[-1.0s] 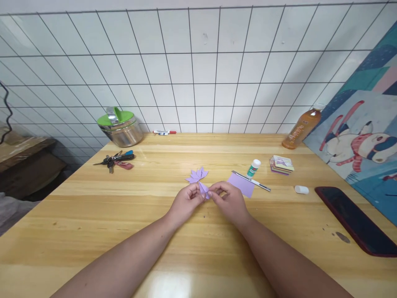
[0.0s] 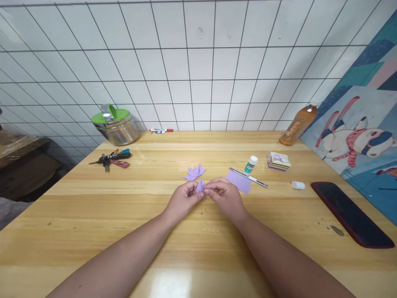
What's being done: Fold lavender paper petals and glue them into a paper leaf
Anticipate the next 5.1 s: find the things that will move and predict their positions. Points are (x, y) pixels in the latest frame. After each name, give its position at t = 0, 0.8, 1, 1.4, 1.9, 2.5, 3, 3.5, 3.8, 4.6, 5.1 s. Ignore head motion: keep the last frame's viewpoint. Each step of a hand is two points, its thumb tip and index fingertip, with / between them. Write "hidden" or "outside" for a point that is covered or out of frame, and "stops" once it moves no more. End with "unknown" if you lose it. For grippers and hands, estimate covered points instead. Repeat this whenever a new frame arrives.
right hand: (206, 190)/(204, 189) (205, 189)/(206, 182) (205, 190)/(206, 188) (206, 188)/(211, 191) (204, 190)/(204, 191) (206, 188)/(203, 183) (206, 186)/(206, 188) (208, 185)/(207, 189) (204, 188)/(204, 188) (207, 187)/(207, 190) (215, 178)/(214, 178)

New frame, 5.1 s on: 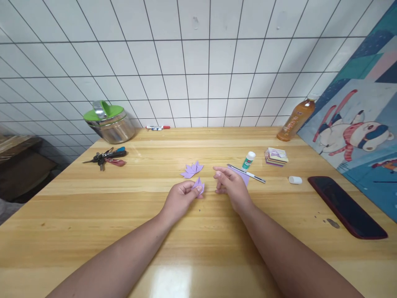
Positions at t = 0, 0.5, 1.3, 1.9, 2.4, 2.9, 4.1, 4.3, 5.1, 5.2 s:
right hand: (213, 175)/(212, 175) (202, 187)/(203, 193) (203, 188)/(204, 190) (206, 187)/(203, 185) (206, 191)/(203, 188) (203, 188)/(205, 184) (231, 183)/(234, 182) (233, 184)/(238, 183) (235, 178)/(237, 182) (234, 178)/(235, 179)

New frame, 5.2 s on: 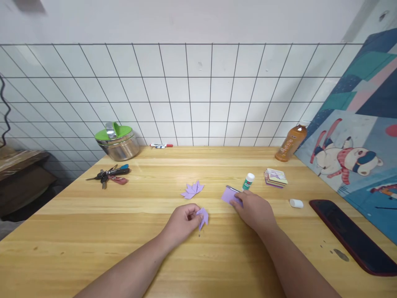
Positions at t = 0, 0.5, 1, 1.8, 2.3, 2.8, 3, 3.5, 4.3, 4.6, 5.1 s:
folded lavender paper petal: (203, 216) (205, 215) (204, 213) (218, 225) stops
lavender paper leaf of joined petals: (193, 190) (193, 190) (193, 190) (195, 192) (197, 211) (189, 214) (196, 213) (204, 223) stops
green and white glue stick: (248, 181) (248, 181) (248, 181) (248, 181) (252, 181) (227, 218) (223, 208) (219, 206) (212, 213) (211, 215) (211, 219)
left hand: (205, 215)/(204, 221) (207, 213)/(206, 219) (208, 215)/(207, 220) (193, 205)/(195, 196) (191, 214)/(205, 208) (185, 211)/(198, 207) (192, 211)/(198, 205) (205, 223)/(210, 214) (205, 223)/(206, 217) stops
right hand: (235, 199)/(236, 200) (209, 214)/(209, 217) (210, 213)/(210, 216) (248, 188)/(250, 181) (243, 187)/(242, 184) (227, 226)/(223, 224) (227, 213)/(223, 204) (219, 205)/(219, 204) (208, 214)/(213, 210) (207, 217)/(212, 213) (207, 220)/(211, 216)

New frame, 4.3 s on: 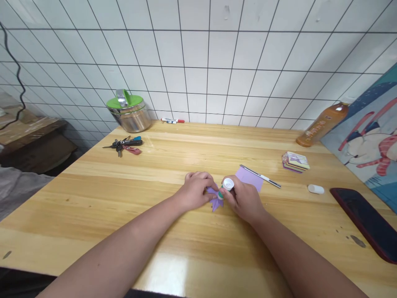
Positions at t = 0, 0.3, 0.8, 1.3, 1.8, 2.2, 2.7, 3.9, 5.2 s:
lavender paper leaf of joined petals: (215, 198) (214, 199) (214, 199) (214, 199) (215, 199) (214, 199) (214, 198) (215, 197) (224, 195)
green and white glue stick: (225, 189) (224, 190) (223, 194) (224, 199) (226, 187) (224, 191) (224, 196) hidden (275, 164)
left hand: (216, 197)/(217, 192) (216, 196)/(217, 192) (216, 196)/(217, 191) (215, 195)/(217, 191) (216, 197)/(216, 191) (216, 196)/(216, 191) (215, 194)/(216, 191) (216, 198)/(214, 192) (219, 216)/(226, 204)
right hand: (221, 188)/(225, 186) (219, 191)/(223, 188) (219, 194)/(223, 191) (220, 196)/(223, 195) (222, 187)/(226, 184) (220, 191)/(225, 189) (220, 196)/(223, 193) unknown

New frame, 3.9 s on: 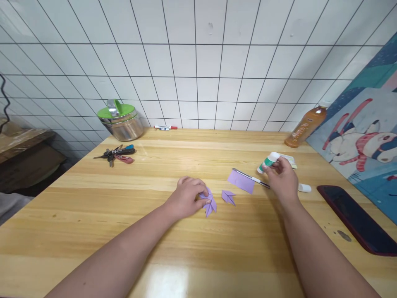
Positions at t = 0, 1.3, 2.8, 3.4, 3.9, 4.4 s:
folded lavender paper petal: (228, 197) (236, 200) (229, 203) stops
lavender paper leaf of joined petals: (209, 202) (217, 200) stops
left hand: (209, 203)/(208, 198) (213, 221)/(220, 209) (219, 225)/(226, 205) (219, 226)/(226, 206) (219, 225)/(226, 207) (222, 229)/(229, 207)

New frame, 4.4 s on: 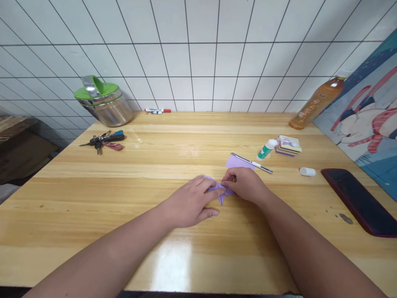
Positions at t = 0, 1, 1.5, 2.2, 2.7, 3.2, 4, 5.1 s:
folded lavender paper petal: (227, 190) (227, 190) (227, 190) (228, 189) (227, 189) (220, 179) (217, 171) (211, 185)
lavender paper leaf of joined petals: (216, 188) (216, 188) (218, 190) (217, 186) (218, 187) (206, 176) (206, 158) (208, 169)
left hand: (219, 215)/(227, 193) (219, 211)/(225, 197) (220, 210)/(228, 198) (219, 210)/(228, 196) (219, 205)/(226, 196) (208, 183)/(202, 158) (212, 178)/(213, 165) (210, 176)/(213, 174)
right hand: (224, 183)/(225, 185) (224, 183)/(226, 185) (224, 183)/(224, 184) (226, 177)/(224, 180) (226, 181)/(223, 181) (225, 176)/(222, 175) (223, 168)/(225, 164) (212, 176)/(213, 176)

